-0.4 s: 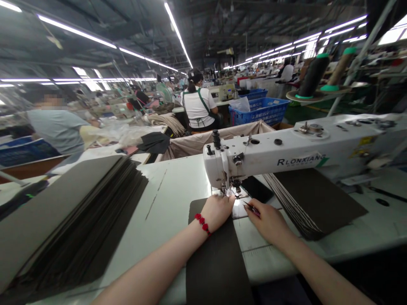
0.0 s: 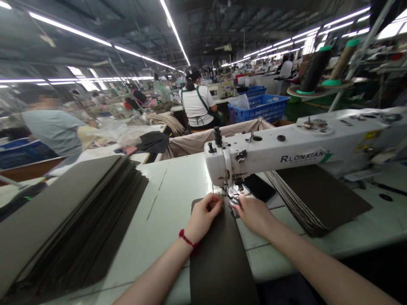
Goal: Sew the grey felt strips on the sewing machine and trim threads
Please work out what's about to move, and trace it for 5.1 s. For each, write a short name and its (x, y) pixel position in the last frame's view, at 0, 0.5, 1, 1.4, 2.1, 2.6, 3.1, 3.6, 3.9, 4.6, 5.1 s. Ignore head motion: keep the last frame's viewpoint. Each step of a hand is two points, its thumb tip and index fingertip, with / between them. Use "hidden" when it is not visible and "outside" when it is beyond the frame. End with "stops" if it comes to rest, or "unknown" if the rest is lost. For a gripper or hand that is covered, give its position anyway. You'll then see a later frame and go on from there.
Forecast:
grey felt strip: (219, 254) (217, 251) (218, 247) (213, 234) (212, 210) (207, 192) (204, 179) (202, 176) stops
small thread snips: (236, 202) (238, 206) (238, 220) (237, 219) (237, 219) (238, 220) (237, 219) (237, 218) (237, 218) stops
left hand: (220, 203)/(222, 204) (201, 260)/(205, 270) (201, 233)/(207, 216) (205, 238)/(212, 222) (205, 240)/(213, 223) (207, 240)/(214, 220) (212, 227)/(214, 205) (217, 217)/(219, 201) (217, 213)/(218, 198) (216, 212)/(218, 198) (215, 207)/(215, 196)
right hand: (236, 204)/(241, 205) (234, 211)/(235, 205) (239, 221)/(228, 206) stops

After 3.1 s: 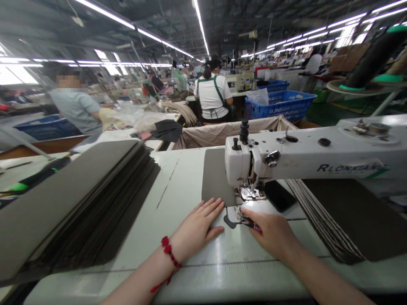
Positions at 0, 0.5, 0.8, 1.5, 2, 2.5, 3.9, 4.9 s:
grey felt strip: (218, 175) (216, 172) (216, 172) (216, 171) (215, 170) (183, 239) (217, 266) (218, 266)
small thread snips: (249, 224) (250, 223) (249, 223) (249, 222) (249, 219) (269, 231) (309, 296) (294, 294)
left hand: (223, 228)/(227, 205) (229, 218)/(232, 201) (228, 214)/(231, 198) (228, 213)/(231, 198) (227, 207)/(228, 196) (178, 244)/(198, 223) (284, 288)/(287, 279) (288, 282)/(287, 290)
right hand: (253, 226)/(242, 210) (254, 226)/(242, 211) (254, 226)/(242, 211) (254, 226)/(242, 211) (252, 225)/(242, 211) (266, 237)/(266, 229) (304, 300)/outside (297, 301)/outside

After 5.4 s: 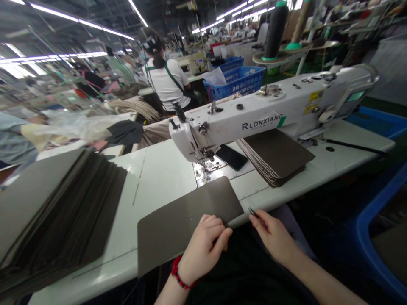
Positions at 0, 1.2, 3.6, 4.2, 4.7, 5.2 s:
grey felt strip: hidden hidden (204, 223) (196, 218) (196, 216) (195, 211)
small thread snips: (254, 214) hidden hidden (212, 187) stops
left hand: (231, 229)/(227, 243) (124, 275)/(138, 263) (214, 231)/(218, 207) (198, 209)/(202, 191) (198, 207)/(202, 190) unknown
right hand: (252, 218)/(255, 227) (238, 219)/(229, 210) (207, 247)/(208, 243) (218, 187)/(205, 177) stops

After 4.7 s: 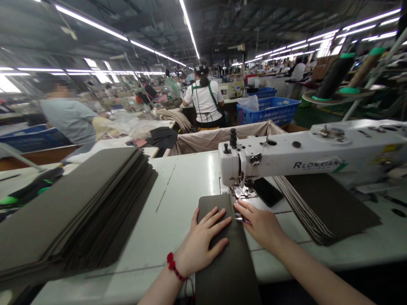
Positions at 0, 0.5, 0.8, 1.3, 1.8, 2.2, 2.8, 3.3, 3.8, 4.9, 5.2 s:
grey felt strip: (223, 250) (222, 244) (222, 240) (220, 221) (219, 206) (216, 197) (213, 184) (211, 175) (211, 175) (198, 194) (195, 200)

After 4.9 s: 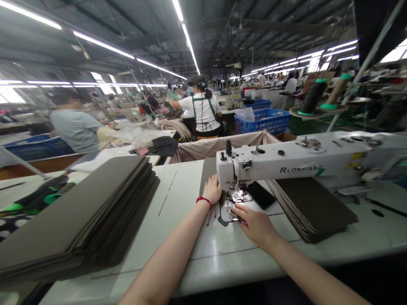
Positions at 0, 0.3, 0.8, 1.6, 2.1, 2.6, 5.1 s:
grey felt strip: (199, 198) (196, 203) (204, 247) (213, 251) (220, 255) (217, 258) hidden
small thread snips: (239, 220) (241, 219) (276, 230) (282, 268) (285, 269) (292, 265) hidden
right hand: (244, 222)/(233, 209) (245, 222)/(234, 210) (268, 232)/(270, 236) (281, 275)/(281, 286) (285, 273)/(285, 286) (293, 267)/(292, 282) outside

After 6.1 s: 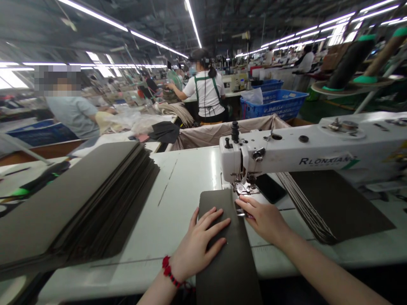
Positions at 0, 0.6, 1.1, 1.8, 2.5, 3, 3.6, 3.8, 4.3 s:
grey felt strip: (224, 244) (223, 243) (224, 239) (221, 216) (219, 197) (214, 182) (212, 171) stops

